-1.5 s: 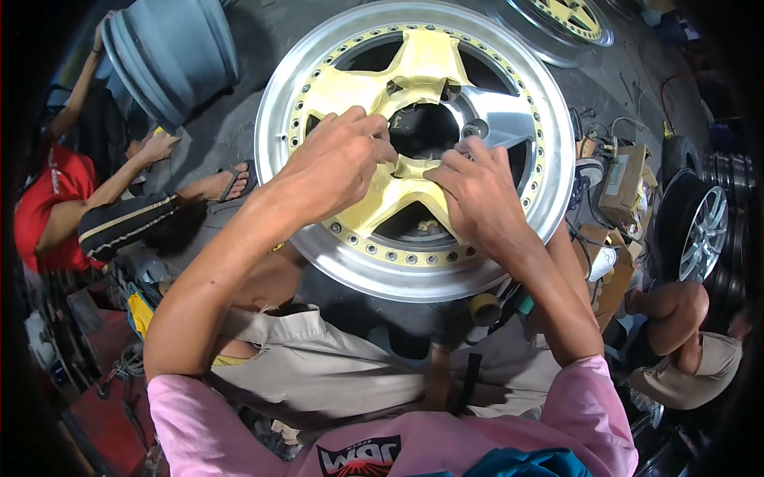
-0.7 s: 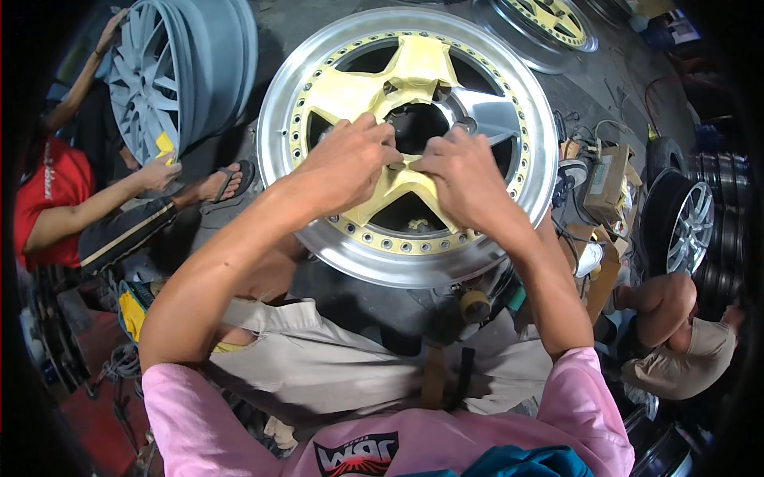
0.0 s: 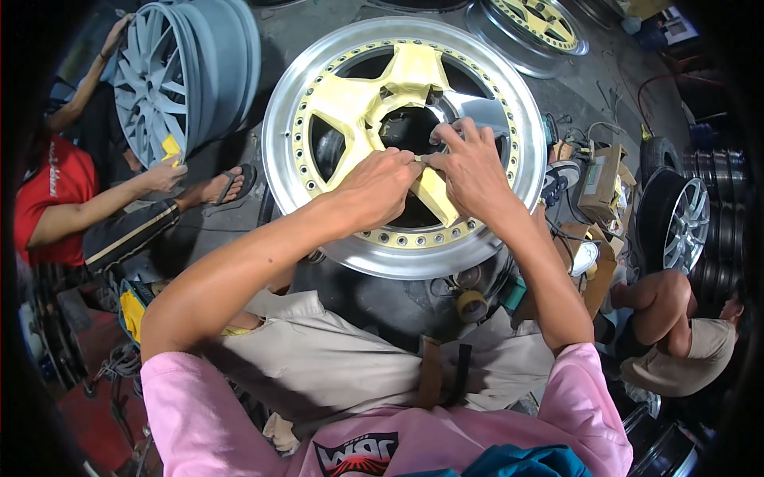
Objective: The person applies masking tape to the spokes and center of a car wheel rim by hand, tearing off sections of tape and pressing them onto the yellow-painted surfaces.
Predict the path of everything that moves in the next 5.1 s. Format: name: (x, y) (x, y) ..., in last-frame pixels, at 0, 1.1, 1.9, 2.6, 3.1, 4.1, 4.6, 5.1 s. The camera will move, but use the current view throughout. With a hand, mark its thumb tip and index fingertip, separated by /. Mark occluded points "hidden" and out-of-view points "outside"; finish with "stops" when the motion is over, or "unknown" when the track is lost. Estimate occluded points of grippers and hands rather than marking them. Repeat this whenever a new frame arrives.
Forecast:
wide yellow masking tape roll: (470, 305) (470, 305) (470, 305) (470, 305) (470, 305) (462, 297) (471, 336) (446, 349)
left hand: (399, 179)/(415, 169) (398, 188)/(420, 165) (268, 153)/(258, 164) (265, 93)/(255, 101) (312, 82)/(281, 96) (375, 102)/(343, 122) (427, 195)/(403, 197) (445, 288)/(446, 246)
right hand: (444, 168)/(432, 162) (462, 183)/(437, 159) (534, 141)/(522, 152) (514, 211)/(494, 227) (494, 242)/(486, 252) (459, 295)/(463, 292) (459, 337)/(462, 320) (452, 343)/(447, 332)

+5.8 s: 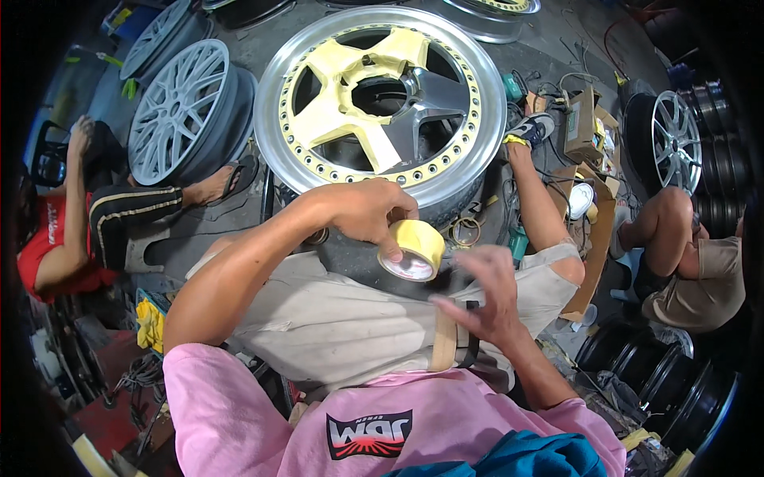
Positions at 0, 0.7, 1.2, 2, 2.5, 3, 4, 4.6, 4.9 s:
wide yellow masking tape roll: (412, 250) (446, 230) (432, 261) (441, 263) (468, 190) (486, 205) (466, 236) stops
torn piece of yellow masking tape: hidden hidden hidden hidden (427, 182) (420, 181) (416, 143) (412, 138) (417, 135)
left hand: (397, 260)/(406, 228) (433, 217)/(424, 202) (400, 166)/(390, 167) (416, 205)/(404, 150) (417, 209)/(408, 154) (416, 209)/(406, 155) (406, 151)/(392, 128) (403, 150)/(391, 116) (405, 156)/(393, 114)
right hand: (440, 298)/(456, 257) (435, 259)/(461, 238) (419, 291)/(425, 270) (426, 254)/(427, 258) (447, 202)/(456, 199) (465, 216)/(476, 216) (457, 226)/(464, 220) stops

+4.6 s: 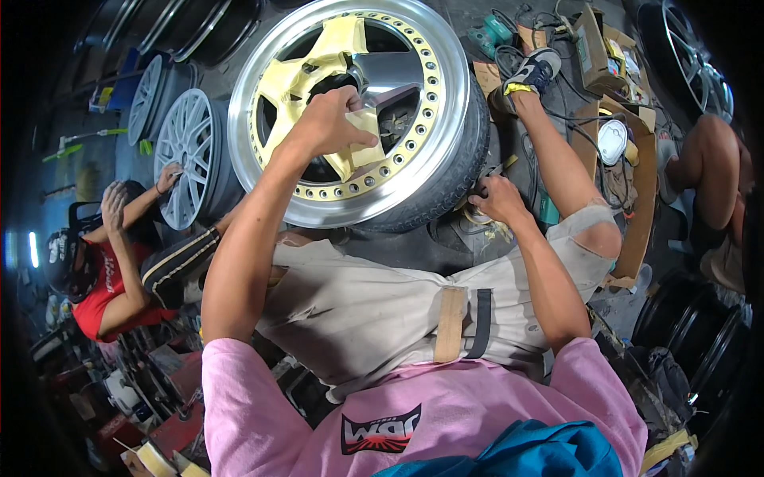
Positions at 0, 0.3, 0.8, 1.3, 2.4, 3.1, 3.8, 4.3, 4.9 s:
left hand: (372, 145)/(352, 113) (376, 151)/(351, 111) (376, 134)/(336, 73) (372, 121)/(332, 65) (384, 165)/(348, 78) (378, 122)/(327, 69) (377, 100)/(336, 53) (381, 140)/(346, 63) (339, 138)/(293, 75)
right hand: (473, 200)/(481, 188) (473, 201)/(480, 186) (472, 201)/(480, 185) (471, 201)/(480, 187) (501, 162)/(505, 161) (414, 174)/(392, 159) (367, 428)/(335, 407) (404, 355)/(341, 330) (481, 208)/(482, 201)

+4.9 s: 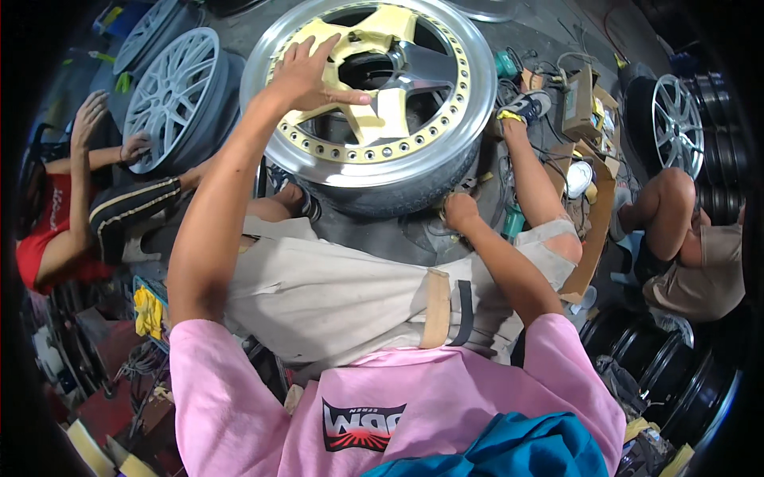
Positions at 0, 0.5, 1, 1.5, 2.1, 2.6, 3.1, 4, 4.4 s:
wide yellow masking tape roll: (449, 210) (471, 225) (424, 230) (439, 225) (428, 251) (493, 210) (463, 213) (460, 218) (440, 240)
torn piece of yellow masking tape: hidden hidden hidden hidden hidden (400, 136) (381, 116) stops
left hand: (362, 108)/(336, 38) (319, 78)/(295, 68) (412, 181)/(400, 147) (412, 101)/(405, 101) (405, 185)/(392, 125) (404, 179)/(391, 131) (371, 124)/(359, 100) (376, 99)/(344, 43) (377, 94)/(344, 40)
right hand: (449, 215)/(451, 209) (472, 247)/(480, 237) (433, 259)/(437, 241) (439, 229)/(434, 223) (416, 234)/(422, 243) (474, 217)/(489, 219) (450, 223)/(466, 221) (446, 229)/(461, 224) (430, 257)/(437, 244)

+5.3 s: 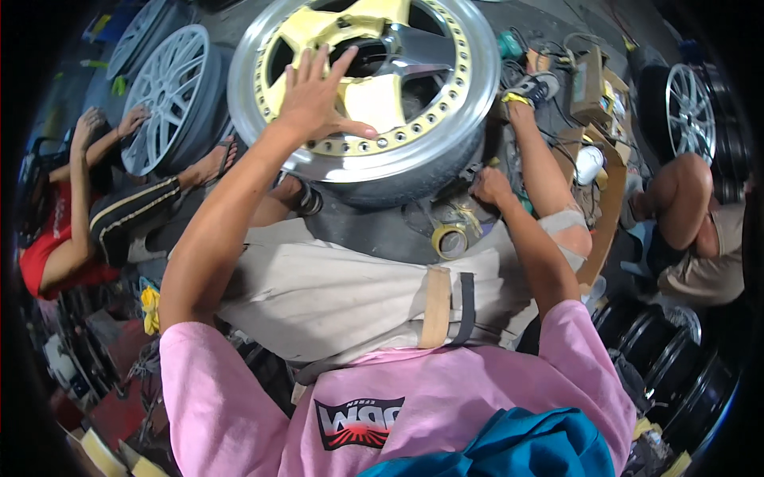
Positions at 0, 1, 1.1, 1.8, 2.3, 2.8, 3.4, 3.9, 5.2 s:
narrow yellow masking tape roll: hidden hidden hidden hidden (455, 208) (458, 211) (471, 150) (422, 129) (435, 118)
left hand: (373, 138)/(357, 49) (388, 118)/(361, 39) (392, 119)/(365, 41) (131, 196)/(129, 193) (250, 98)/(227, 120) (414, 172)/(401, 174) (379, 121)/(367, 123) (359, 133)/(346, 134) (357, 136)/(334, 130)
right hand: (471, 190)/(480, 181) (457, 182)/(468, 183) (457, 184)/(467, 185) (464, 186)/(476, 188) (464, 213)/(469, 220) (464, 221)/(456, 225) (448, 153)/(454, 145) (412, 145)/(403, 132) (404, 123)/(427, 115)

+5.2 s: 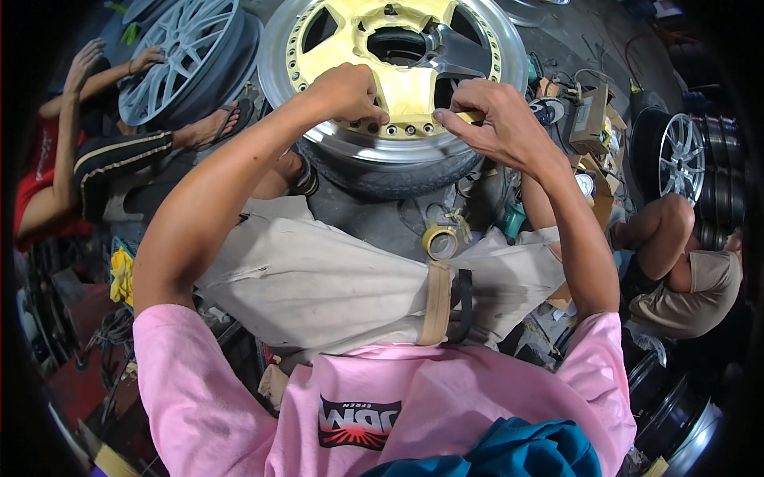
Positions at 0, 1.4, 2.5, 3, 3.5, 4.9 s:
narrow yellow masking tape roll: (470, 118) (585, 40) (485, 123) (449, 128) (375, 92) (373, 148)
left hand: (384, 121)/(360, 110) (435, 122)/(414, 106) (384, 82)/(353, 88) (405, 74)/(391, 78) (318, 80)/(309, 79) (306, 95)/(284, 99)
right hand: (445, 115)/(464, 113) (577, 37)/(584, 41) (483, 124)/(476, 129) (434, 127)/(434, 132) (360, 108)/(363, 105) (340, 156)/(340, 123)

